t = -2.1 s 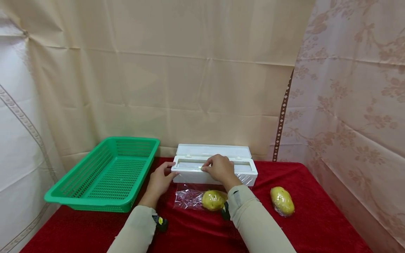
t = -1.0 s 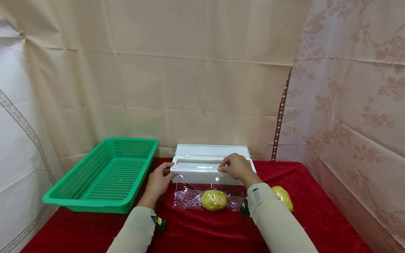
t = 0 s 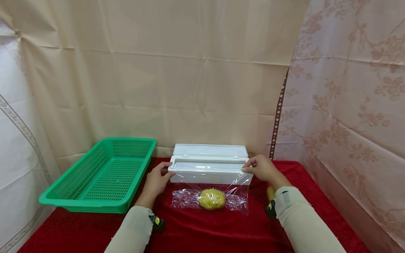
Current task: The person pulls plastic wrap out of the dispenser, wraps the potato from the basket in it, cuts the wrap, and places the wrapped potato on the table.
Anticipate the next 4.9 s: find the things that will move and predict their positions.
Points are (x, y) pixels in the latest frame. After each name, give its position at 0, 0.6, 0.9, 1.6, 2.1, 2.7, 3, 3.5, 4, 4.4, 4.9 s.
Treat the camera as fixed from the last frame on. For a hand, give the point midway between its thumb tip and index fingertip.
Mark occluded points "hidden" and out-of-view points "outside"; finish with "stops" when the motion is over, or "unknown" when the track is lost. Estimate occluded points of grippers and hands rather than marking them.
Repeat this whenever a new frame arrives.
left hand: (174, 167) (174, 168) (174, 167) (174, 168) (174, 168) (174, 167) (174, 168) (174, 167) (174, 171) (176, 177) (174, 191)
right hand: (243, 170) (248, 171) (251, 171) (246, 171) (245, 173) (246, 173) (247, 174) (246, 174) (247, 175) (250, 184) (250, 199)

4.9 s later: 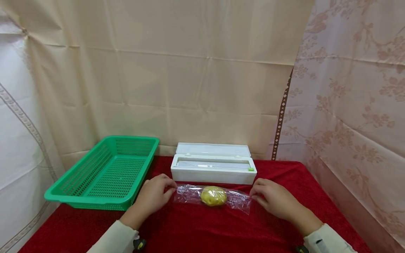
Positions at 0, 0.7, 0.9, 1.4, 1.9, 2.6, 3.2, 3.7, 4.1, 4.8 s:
yellow potato: (213, 196) (213, 196) (213, 196) (213, 194) (213, 195) (214, 206) (213, 214) stops
clear plastic wrap sheet: (213, 195) (212, 195) (213, 194) (211, 194) (213, 195) (214, 210) stops
left hand: (176, 190) (178, 193) (180, 185) (211, 208) (211, 207) (208, 208) (206, 218) (212, 222) (210, 220) (213, 222)
right hand: (252, 199) (246, 203) (242, 194) (218, 184) (216, 188) (220, 199) (221, 210) (221, 209) (221, 223) (219, 223)

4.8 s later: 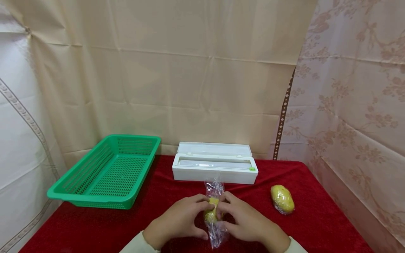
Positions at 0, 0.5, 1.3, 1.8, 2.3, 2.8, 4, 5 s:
clear plastic wrap sheet: (214, 212) (215, 205) (214, 204) (214, 205) (213, 205) (214, 204) (214, 203) (215, 210)
left hand: (214, 222) (215, 214) (211, 209) (209, 204) (212, 208) (212, 208) (214, 208) (211, 214)
right hand: (220, 222) (221, 220) (222, 210) (217, 210) (217, 208) (218, 206) (219, 206) (223, 213)

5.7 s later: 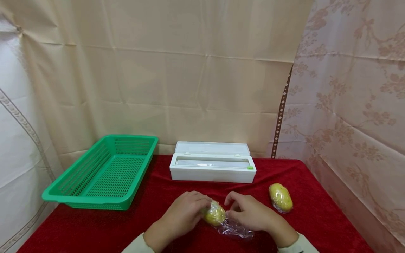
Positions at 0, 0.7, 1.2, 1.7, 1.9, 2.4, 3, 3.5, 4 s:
clear plastic wrap sheet: (220, 220) (213, 218) (213, 218) (213, 218) (213, 216) (212, 211) stops
right hand: (225, 210) (221, 217) (214, 215) (214, 217) (214, 217) (215, 213) (218, 208) (220, 212) (214, 210)

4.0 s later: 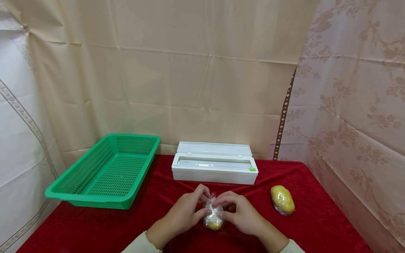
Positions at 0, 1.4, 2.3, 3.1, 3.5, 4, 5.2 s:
yellow potato: (214, 216) (214, 214) (214, 213) (215, 212) (217, 207) (217, 205) (243, 191)
clear plastic wrap sheet: (214, 214) (214, 213) (214, 212) (215, 211) (217, 207) (217, 205) (243, 191)
left hand: (211, 204) (214, 209) (214, 213) (215, 210) (215, 205) (213, 199) (235, 184)
right hand: (216, 210) (215, 205) (215, 212) (216, 208) (217, 200) (216, 205) (245, 185)

